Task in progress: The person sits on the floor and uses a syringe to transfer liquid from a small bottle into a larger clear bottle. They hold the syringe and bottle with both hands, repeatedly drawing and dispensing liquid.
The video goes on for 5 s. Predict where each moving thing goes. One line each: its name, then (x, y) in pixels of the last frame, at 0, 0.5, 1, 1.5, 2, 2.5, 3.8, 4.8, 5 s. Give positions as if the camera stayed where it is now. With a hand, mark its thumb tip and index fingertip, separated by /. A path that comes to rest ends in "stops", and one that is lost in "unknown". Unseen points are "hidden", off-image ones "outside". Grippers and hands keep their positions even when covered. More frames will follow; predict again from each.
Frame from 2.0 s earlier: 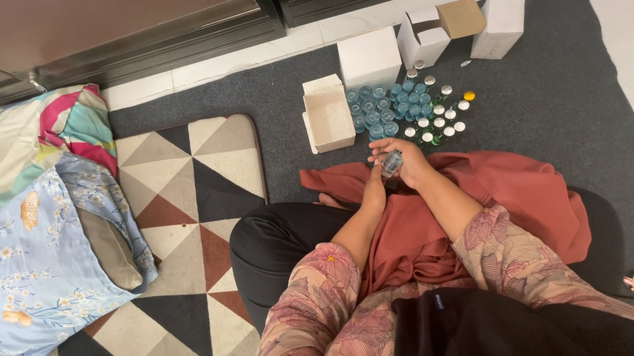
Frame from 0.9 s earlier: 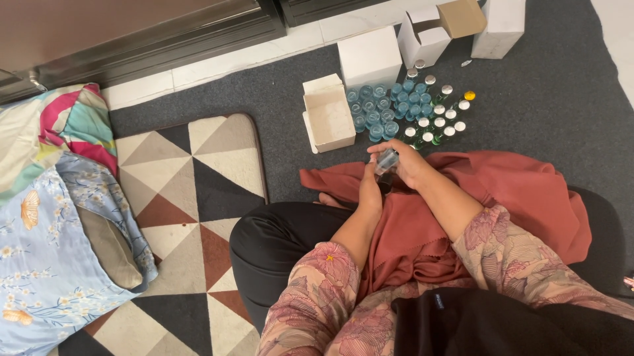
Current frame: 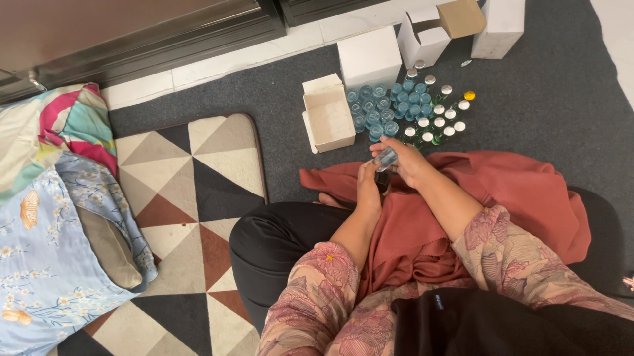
left hand: (374, 163)/(378, 160) (375, 163)/(383, 161) (376, 162)/(394, 168) (370, 161)/(385, 161) (369, 160)/(377, 162) (370, 160)/(375, 163) (378, 160)/(376, 157) (364, 161)/(386, 164) (368, 160)/(390, 169)

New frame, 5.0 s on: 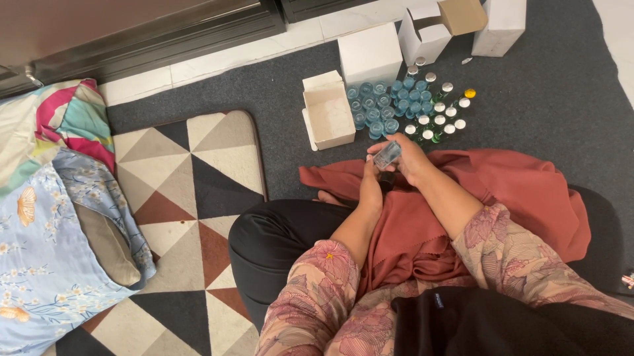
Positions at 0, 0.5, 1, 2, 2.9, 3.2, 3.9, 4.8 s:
left hand: (368, 158)/(390, 167) (367, 160)/(386, 163) (367, 160)/(378, 162) (370, 159)/(387, 163) (374, 159)/(387, 162) (370, 158)/(395, 170) (376, 163)/(384, 164) (373, 162)/(389, 164)

